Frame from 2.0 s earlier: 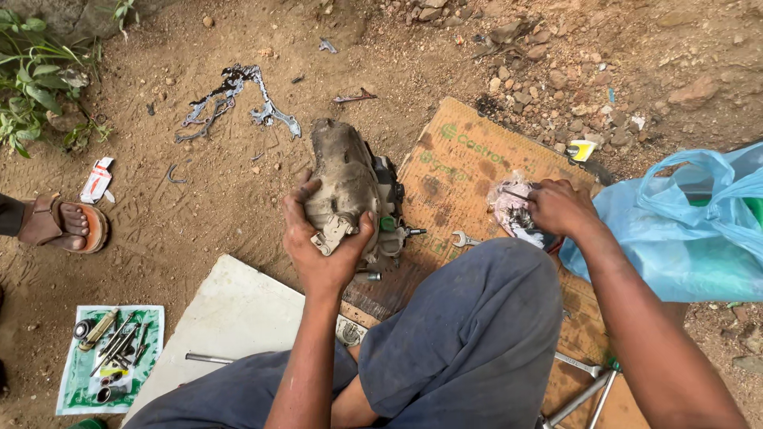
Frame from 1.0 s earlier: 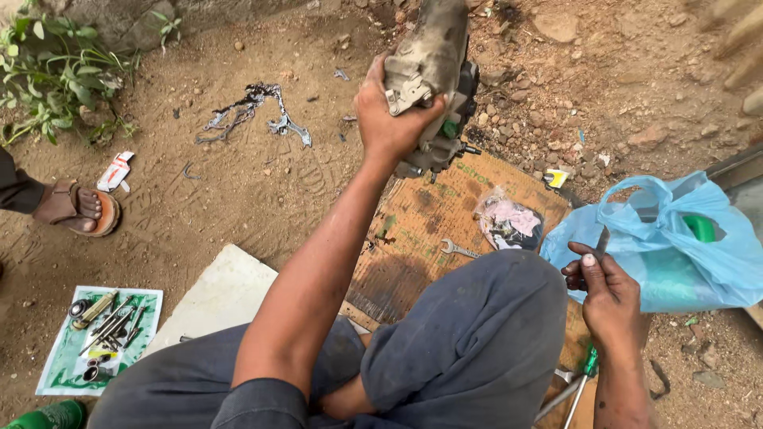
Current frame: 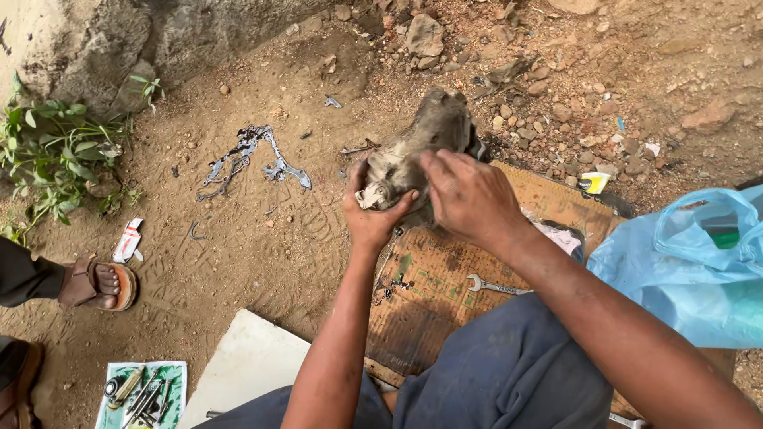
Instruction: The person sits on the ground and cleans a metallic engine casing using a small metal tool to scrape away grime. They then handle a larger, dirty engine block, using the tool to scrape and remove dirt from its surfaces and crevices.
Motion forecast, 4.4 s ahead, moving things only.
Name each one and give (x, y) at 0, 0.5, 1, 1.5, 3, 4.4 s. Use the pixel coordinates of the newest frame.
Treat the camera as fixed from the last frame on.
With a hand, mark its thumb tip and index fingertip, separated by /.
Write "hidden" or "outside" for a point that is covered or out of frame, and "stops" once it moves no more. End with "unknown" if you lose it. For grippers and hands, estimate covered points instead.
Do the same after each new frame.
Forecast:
dirty metal engine casing: (417, 149) (402, 152) (395, 145) (394, 148) (391, 138) (389, 146)
left hand: (413, 193)/(372, 156) (411, 172)/(365, 150) (405, 168)/(357, 149) (408, 167)/(355, 151) (407, 165)/(353, 146) (403, 168)/(348, 152)
right hand: (433, 176)/(422, 153) (422, 129)/(402, 108) (425, 151)/(396, 124) (416, 149)/(385, 126) (439, 82)/(398, 85) (432, 89)/(396, 80)

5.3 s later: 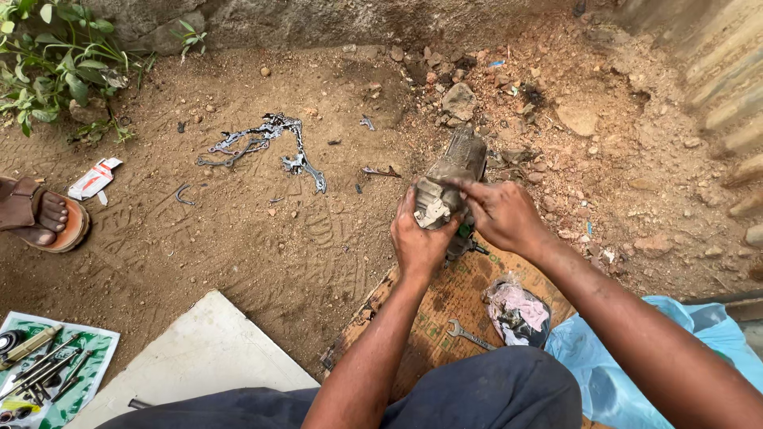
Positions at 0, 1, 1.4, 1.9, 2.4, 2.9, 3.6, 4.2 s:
dirty metal engine casing: (453, 185) (451, 183) (450, 183) (441, 183) (436, 177) (435, 185) (437, 173) (448, 173)
small flat metal scraper blade: (439, 181) (423, 180) hidden hidden hidden (449, 169) (458, 180) (467, 192)
left hand: (462, 208)/(412, 174) (456, 211)/(411, 178) (456, 213)/(409, 181) (450, 210)/(403, 181) (438, 200)/(398, 182) (442, 207)/(404, 188) (441, 202)/(390, 185) (456, 209)/(406, 175)
right hand: (471, 186)/(453, 175) (454, 183)/(442, 166) (459, 190)/(442, 173) (471, 191)/(456, 169) (450, 196)/(441, 173) (455, 211)/(460, 173) (456, 201)/(456, 187) (466, 204)/(463, 190)

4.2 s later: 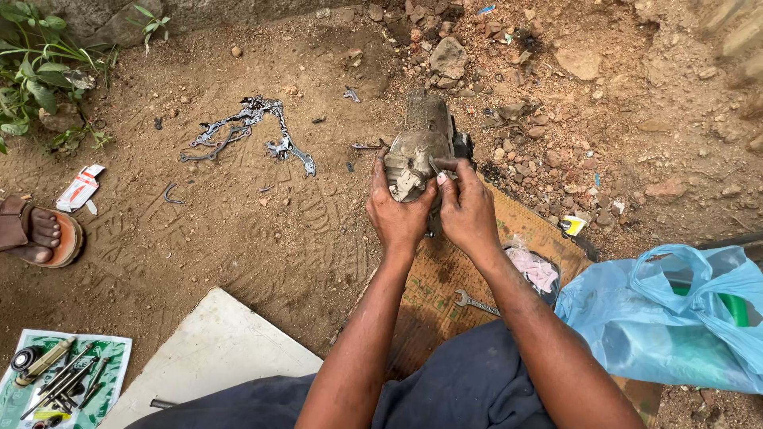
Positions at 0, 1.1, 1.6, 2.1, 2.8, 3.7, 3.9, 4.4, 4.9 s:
dirty metal engine casing: (423, 145) (442, 151) (436, 147) (426, 145) (424, 143) (415, 140) (408, 147) (414, 144) (408, 155)
left hand: (435, 183)/(380, 153) (452, 188)/(400, 153) (444, 183)/(388, 154) (439, 183)/(380, 158) (436, 189)/(385, 167) (424, 180)/(365, 163) (421, 174)/(363, 158) (425, 186)/(376, 163) (421, 200)/(365, 183)
right hand: (445, 177)/(440, 162) (474, 173)/(469, 160) (475, 168)/(464, 151) (459, 171)/(441, 153) (459, 164)/(450, 151) (450, 164)/(442, 153) (457, 150)/(447, 140) (451, 159)/(444, 150) (443, 173)/(436, 162)

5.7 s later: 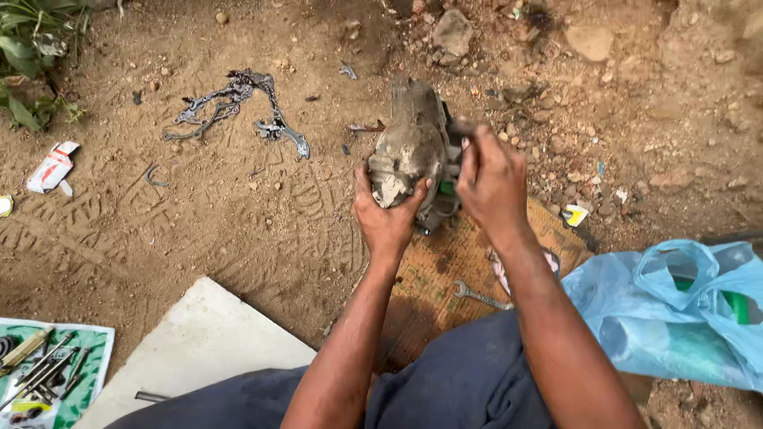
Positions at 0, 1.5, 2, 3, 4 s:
dirty metal engine casing: (415, 149) (428, 121) (428, 131) (432, 143) (442, 144)
small flat metal scraper blade: (463, 127) hidden hidden (495, 123) hidden
left hand: (428, 170)/(367, 147) (437, 173)/(378, 143) (437, 178)/(379, 147) (432, 161)/(386, 122) (440, 168)/(394, 126)
right hand: (471, 127)/(459, 119) (471, 145)/(467, 133) (474, 138)/(471, 122) (509, 128)/(502, 111) (495, 161)/(490, 137)

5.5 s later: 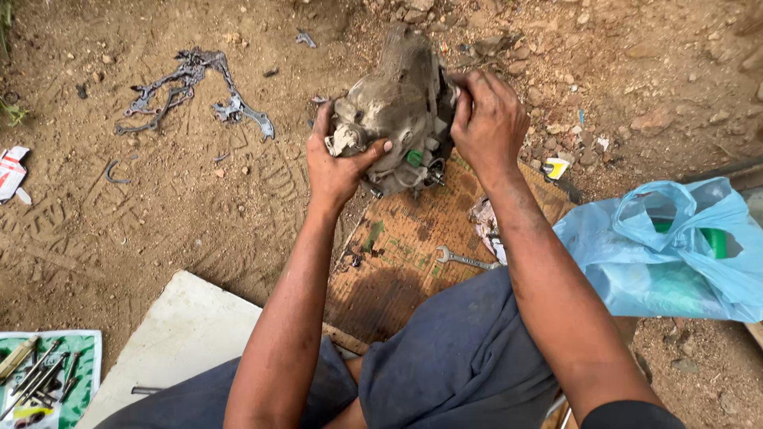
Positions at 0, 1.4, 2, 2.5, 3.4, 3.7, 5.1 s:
small flat metal scraper blade: (453, 81) (455, 92) (467, 76) (454, 94) (455, 105) (467, 83) (477, 68)
left hand: (387, 150)/(341, 106) (391, 134)/(339, 83) (395, 156)/(349, 94) (392, 152)/(343, 98) (392, 141)/(345, 87) (397, 145)/(350, 88) (401, 149)/(354, 89)
right hand: (461, 106)/(454, 97) (466, 105)/(455, 95) (484, 94)/(471, 74) (466, 124)/(458, 109) (475, 113)/(462, 99) (475, 103)/(468, 84) (493, 69)/(484, 64)

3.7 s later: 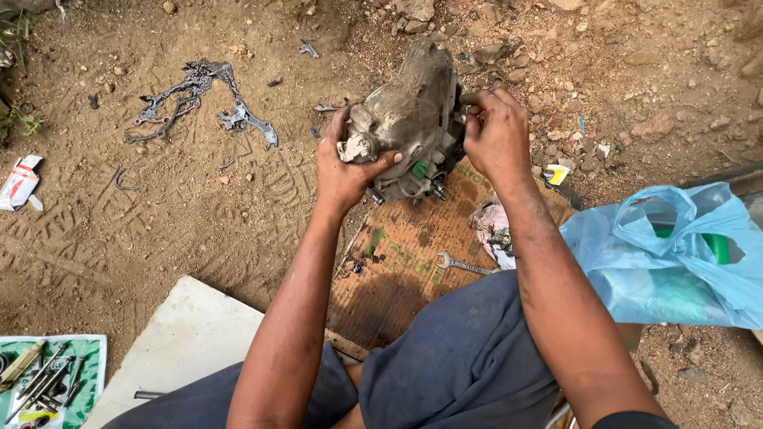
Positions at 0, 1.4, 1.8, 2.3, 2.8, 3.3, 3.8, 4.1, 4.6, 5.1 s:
small flat metal scraper blade: (466, 100) (476, 86) (473, 90) (465, 79) (465, 93) (463, 80) (475, 99) (499, 90) (506, 91) (489, 99)
left hand: (399, 158)/(354, 104) (403, 162)/(358, 105) (401, 157)/(357, 102) (403, 161)/(360, 107) (399, 152)/(357, 99) (397, 157)/(351, 104) (395, 163)/(351, 109) (391, 163)/(350, 108) (392, 166)/(352, 109) (394, 170)/(363, 117)
right hand: (474, 119)/(468, 101) (491, 87)/(482, 82) (492, 78)/(480, 76) (485, 98)/(470, 86) (482, 81)/(466, 77) (488, 88)/(474, 76) (486, 88)/(480, 84) (512, 81)/(503, 79) (520, 79)/(512, 80) (519, 91)/(510, 85)

